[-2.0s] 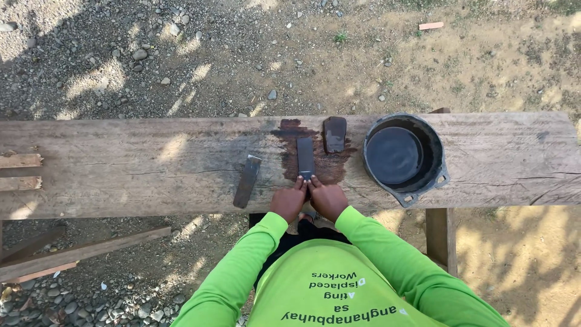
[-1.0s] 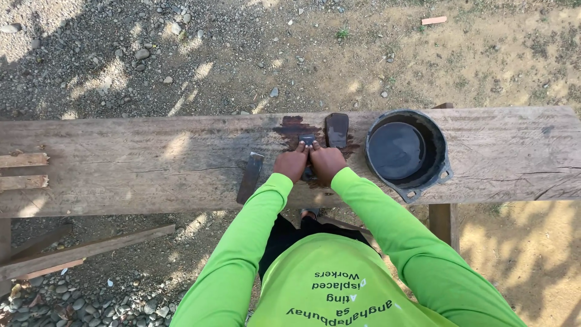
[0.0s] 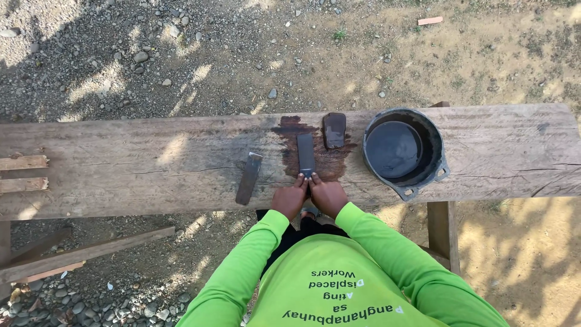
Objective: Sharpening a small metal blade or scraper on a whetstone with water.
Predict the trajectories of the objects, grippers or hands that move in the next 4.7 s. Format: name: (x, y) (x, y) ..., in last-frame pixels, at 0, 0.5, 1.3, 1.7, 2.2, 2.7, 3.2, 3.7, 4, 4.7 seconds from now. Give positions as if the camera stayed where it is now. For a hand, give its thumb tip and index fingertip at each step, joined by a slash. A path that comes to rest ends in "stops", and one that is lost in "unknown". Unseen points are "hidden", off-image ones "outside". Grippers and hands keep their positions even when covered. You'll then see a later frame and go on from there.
small flat metal blade: (308, 180) (309, 169) (310, 182) (307, 155) (305, 151) (307, 172) (310, 179) (308, 172) (308, 162) (308, 171)
left hand: (303, 190)/(305, 179) (304, 179)/(305, 169) (305, 192)/(306, 180) (301, 162)/(305, 155) (301, 161)/(301, 154) (301, 184)/(304, 172) (305, 192)/(307, 178) (303, 183)/(305, 172) (305, 172)/(305, 162) (307, 183)/(305, 170)
right hand: (314, 193)/(312, 178) (313, 184)/(314, 172) (318, 195)/(314, 180) (313, 168)/(311, 156) (311, 164)/(310, 155) (314, 187)/(313, 175) (317, 197)/(314, 181) (313, 188)/(313, 175) (312, 179)/(314, 167) (312, 183)/(311, 172)

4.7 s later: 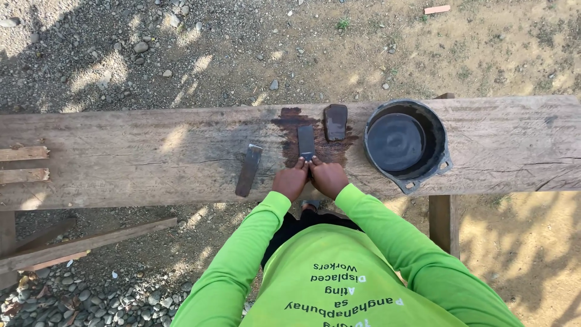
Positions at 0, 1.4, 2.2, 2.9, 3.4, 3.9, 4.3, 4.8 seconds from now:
small flat metal blade: (308, 163) (309, 163) (308, 165) (306, 150) (306, 154) (307, 160) (308, 152) (308, 158)
left hand: (307, 174)/(306, 162) (305, 173)/(306, 163) (305, 176)/(306, 164) (301, 158)/(303, 151) (303, 165)/(303, 157) (302, 170)/(304, 159) (303, 162)/(305, 156) (303, 169)/(306, 159)

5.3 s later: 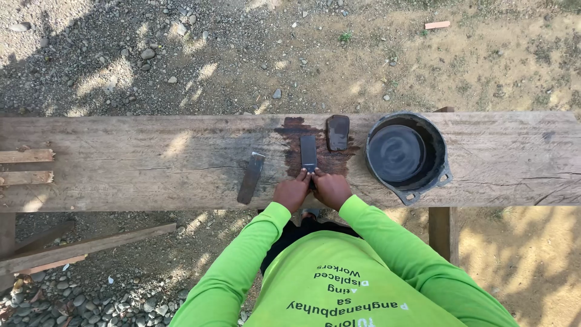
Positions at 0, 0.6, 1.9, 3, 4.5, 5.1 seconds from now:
small flat metal blade: (310, 174) (309, 172) (311, 179) (309, 166) (309, 157) (310, 152)
left hand: (305, 184)/(308, 173) (306, 182)/(307, 172) (307, 187)/(307, 176) (305, 175)/(306, 169) (305, 167)/(305, 163) (307, 162)/(306, 158)
right hand: (314, 191)/(315, 178) (313, 186)/(315, 177) (314, 195)/(315, 181) (313, 184)/(316, 172) (312, 172)/(316, 165) (314, 166)/(317, 158)

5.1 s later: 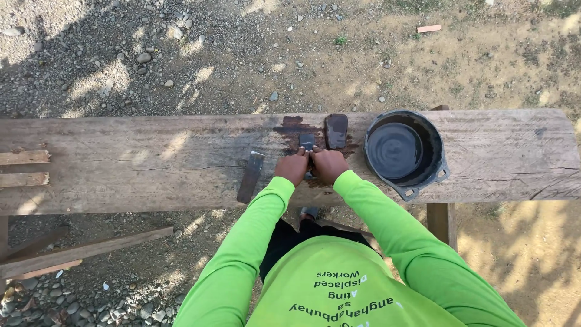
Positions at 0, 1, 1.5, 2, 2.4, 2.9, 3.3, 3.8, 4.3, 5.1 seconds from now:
small flat metal blade: (308, 152) (309, 159) (309, 164) (309, 168) (309, 161) (310, 165) (309, 156) (309, 164) stops
left hand: (305, 161)/(304, 158) (305, 165)/(304, 159) (304, 169)/(306, 164) (304, 174)/(305, 170) (306, 170)/(306, 164) (303, 168)/(304, 161) (305, 166)/(305, 157) (304, 167)/(307, 162) (306, 176)/(307, 167) (305, 175)/(305, 170)
right hand: (312, 165)/(315, 157) (312, 176)/(316, 166) (311, 184)/(317, 174) (313, 187)/(317, 177) (312, 176)/(316, 172) (313, 182)/(320, 175) (313, 172)/(316, 164) (314, 180)/(316, 170) (312, 187)/(316, 176) (313, 187)/(317, 177)

